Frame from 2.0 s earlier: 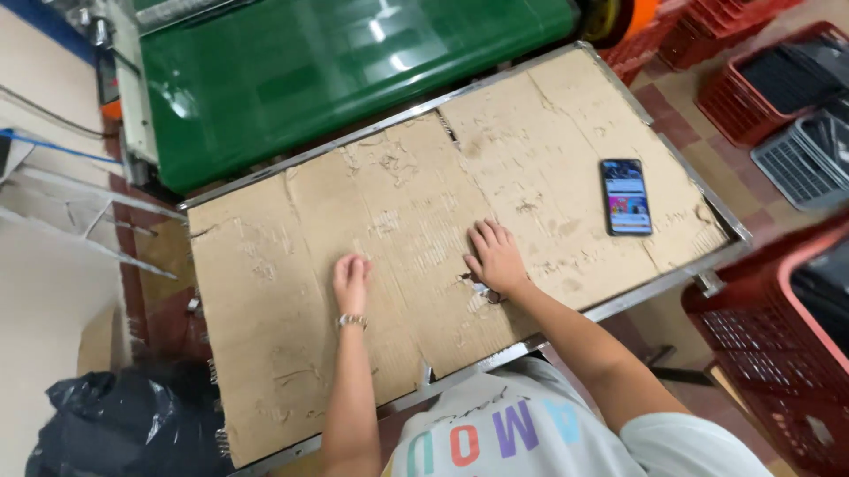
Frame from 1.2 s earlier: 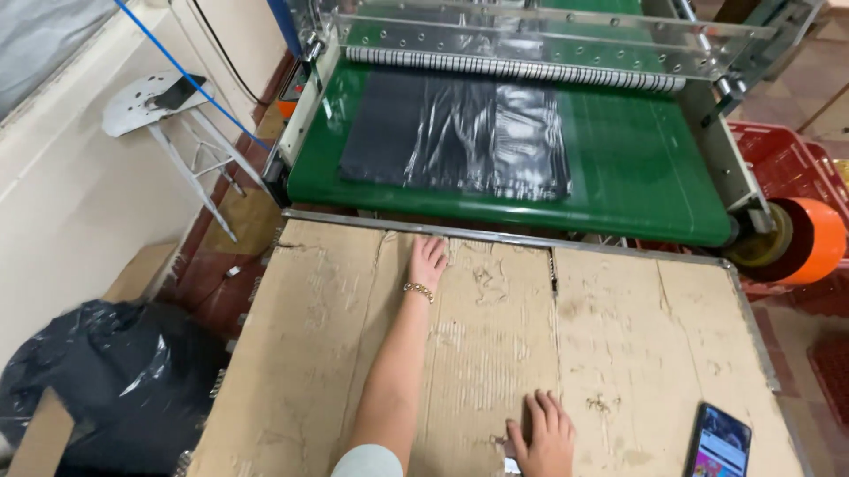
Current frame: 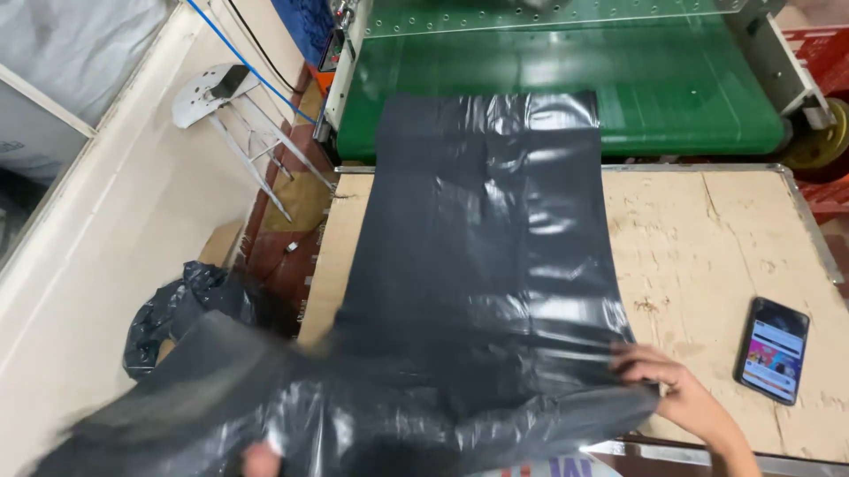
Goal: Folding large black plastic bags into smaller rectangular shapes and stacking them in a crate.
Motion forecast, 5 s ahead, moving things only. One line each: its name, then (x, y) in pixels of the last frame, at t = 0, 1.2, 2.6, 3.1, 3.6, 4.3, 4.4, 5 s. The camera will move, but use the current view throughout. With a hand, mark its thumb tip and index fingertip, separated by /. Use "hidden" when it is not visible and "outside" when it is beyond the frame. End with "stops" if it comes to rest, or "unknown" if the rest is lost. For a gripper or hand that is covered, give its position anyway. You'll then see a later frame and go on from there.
black plastic bag: (451, 305) (491, 248) (484, 284) (497, 278) (509, 308) (512, 314) (514, 313) (499, 287)
left hand: (330, 191)/(335, 188) (371, 348)/(355, 348) (511, 253)/(505, 224) (496, 244)/(493, 216) (378, 255)/(380, 233) (396, 223)/(400, 223) (386, 214)/(393, 216) (379, 306)/(386, 309)
right hand: (623, 396)/(612, 388) (635, 343)/(642, 345) (579, 204)/(615, 187) (589, 168)/(597, 160) (628, 255)/(612, 245) (599, 225)/(599, 218) (604, 211)/(604, 209) (644, 311)/(652, 306)

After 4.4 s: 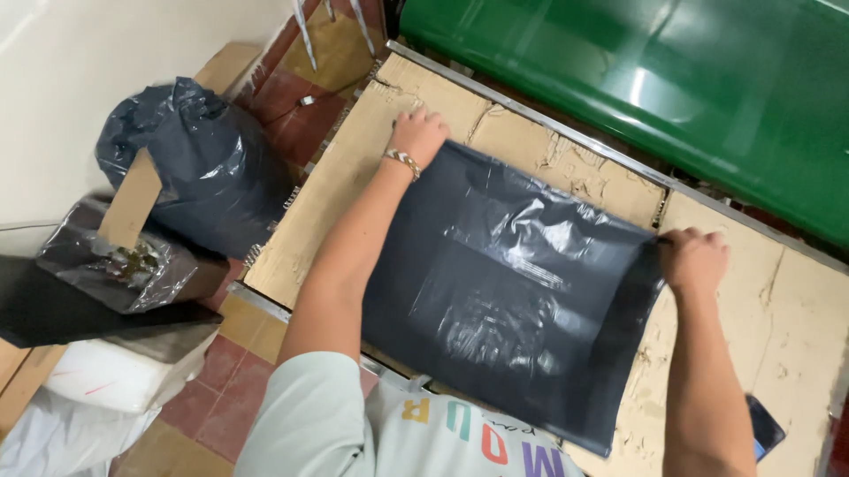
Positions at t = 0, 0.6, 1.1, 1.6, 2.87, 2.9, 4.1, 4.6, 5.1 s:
black plastic bag: (511, 291) (515, 277) (504, 272) (516, 275) (524, 305) (545, 298) (558, 308) (544, 319) (527, 324)
left hand: (431, 131)/(438, 136) (384, 242)/(390, 249) (473, 299)/(477, 269) (522, 277)/(529, 238) (485, 249)/(477, 282) (482, 243)/(476, 279) (519, 265)/(511, 249) (505, 283)/(485, 281) (498, 285)/(492, 274)
right hand: (665, 242)/(665, 237) (647, 366)/(657, 365) (510, 317)/(516, 289) (526, 277)/(555, 247) (503, 355)/(500, 355) (519, 351)/(513, 354) (547, 372)/(553, 377) (561, 370)/(575, 372) (547, 358)/(561, 372)

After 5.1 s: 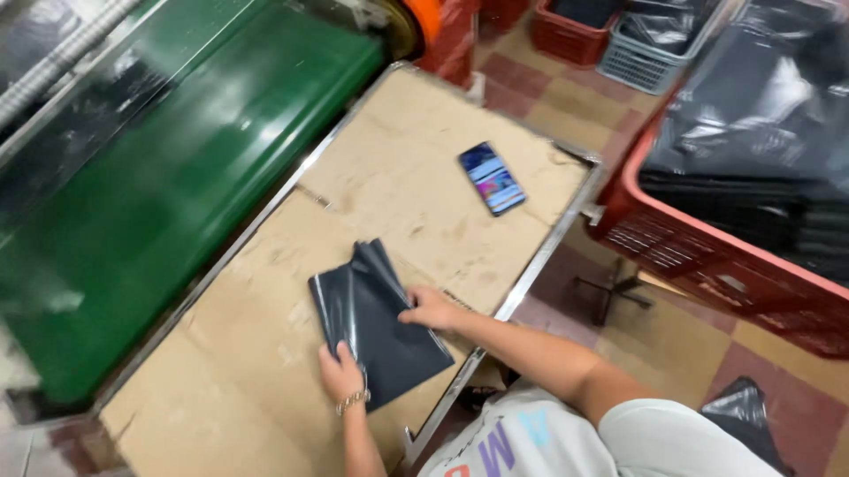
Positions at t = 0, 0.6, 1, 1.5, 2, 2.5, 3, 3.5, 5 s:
black plastic bag: (375, 325) (580, 193) outside outside outside hidden hidden hidden hidden
left hand: (340, 343)/(334, 345) (496, 236)/(480, 219) (627, 229)/(611, 202) (502, 303)/(489, 288) (421, 324)/(411, 311) (336, 363)/(328, 353) (326, 375)/(326, 375) (280, 352)/(281, 353) (282, 352)/(284, 360)
right hand: (399, 317)/(414, 306) (666, 182)/(649, 156) outside outside outside (398, 218)/(394, 203) (355, 269)/(353, 239) stops

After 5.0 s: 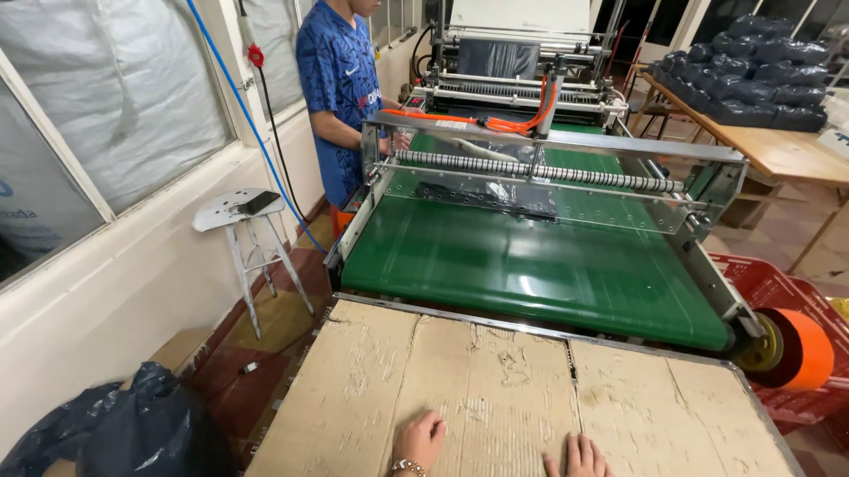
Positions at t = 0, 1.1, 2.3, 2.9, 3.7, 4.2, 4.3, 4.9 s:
black plastic bag: (488, 186) (488, 186) (479, 257) (466, 340) (486, 369) (477, 367) (479, 368) (482, 443)
left hand: (444, 423)/(438, 429) (459, 386)/(457, 385) (438, 325)/(448, 334) (414, 448)/(407, 436) (393, 325)/(371, 301) (316, 440)/(314, 449) (308, 448)/(308, 459) outside
right hand: (544, 452)/(570, 430) (542, 452)/(566, 428) (541, 452)/(566, 429) (599, 455)/(629, 429) (620, 404)/(600, 403) (612, 455)/(611, 454) (618, 458)/(616, 460) outside

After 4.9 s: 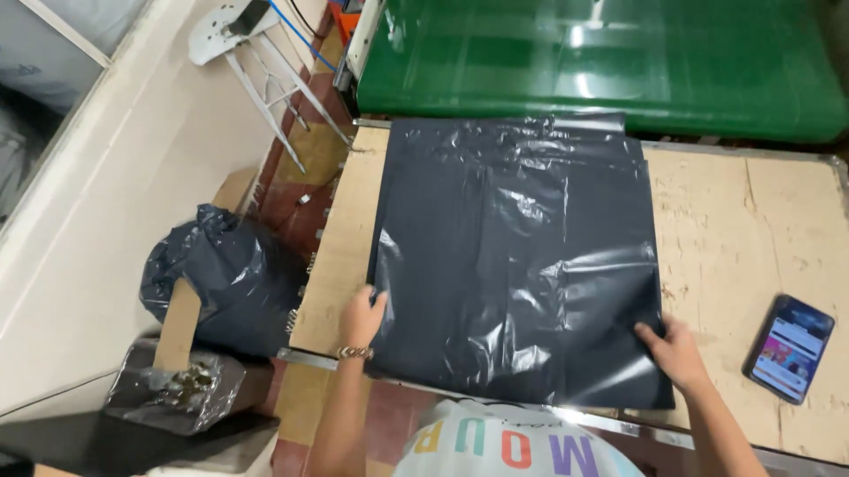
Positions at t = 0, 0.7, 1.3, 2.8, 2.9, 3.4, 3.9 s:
black plastic bag: (517, 262) (514, 246) (515, 233) (514, 279) (518, 279) (512, 230) (517, 264)
left hand: (382, 295)/(370, 308) (472, 250)/(463, 227) (515, 226)/(516, 197) (446, 211)/(445, 184) (423, 206)/(422, 182) (381, 160)/(387, 162) (391, 303)/(391, 310)
right hand: (640, 327)/(640, 322) (564, 284)/(568, 256) (598, 155)/(629, 144) (556, 215)/(554, 189) (580, 211)/(577, 188) (644, 170)/(645, 167) (632, 323)/(633, 323)

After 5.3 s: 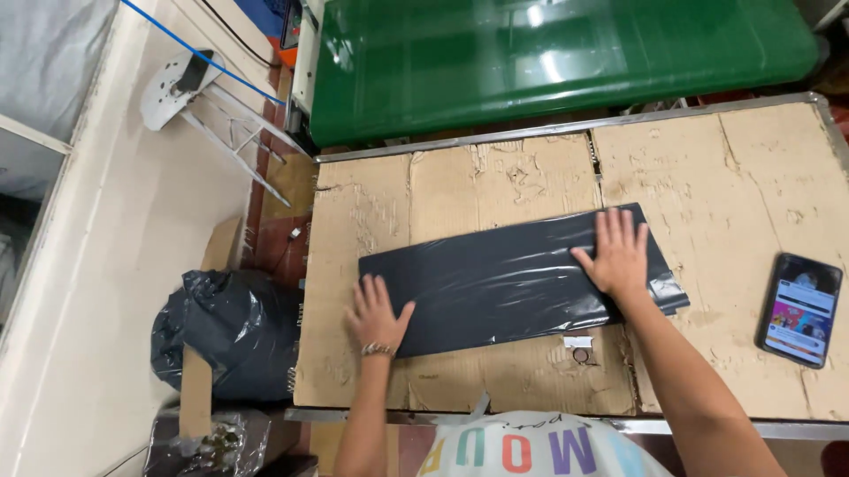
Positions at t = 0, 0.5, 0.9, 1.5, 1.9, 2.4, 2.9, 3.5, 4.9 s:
black plastic bag: (511, 281) (511, 300) (562, 286) (566, 291) (548, 294) (558, 296) (559, 294) (556, 292) (713, 198)
black smartphone: (800, 310) (800, 310) (800, 310) (800, 310) (800, 310) (800, 310) (800, 310) (800, 310) (813, 345)
left hand: (418, 306)/(384, 278) (474, 390)/(462, 381) (479, 285)/(481, 291) (539, 239)/(524, 231) (508, 251)/(513, 235) (536, 237)/(524, 228) (516, 251)/(508, 248) (516, 257)/(503, 248) (666, 171)/(649, 166)
right hand: (567, 253)/(597, 214) (483, 382)/(476, 356) (581, 330)/(564, 333) (641, 274)/(640, 272) (612, 242)/(614, 232) (624, 304)/(621, 290) (751, 285)/(775, 266) (809, 296)/(844, 287) (772, 367)/outside

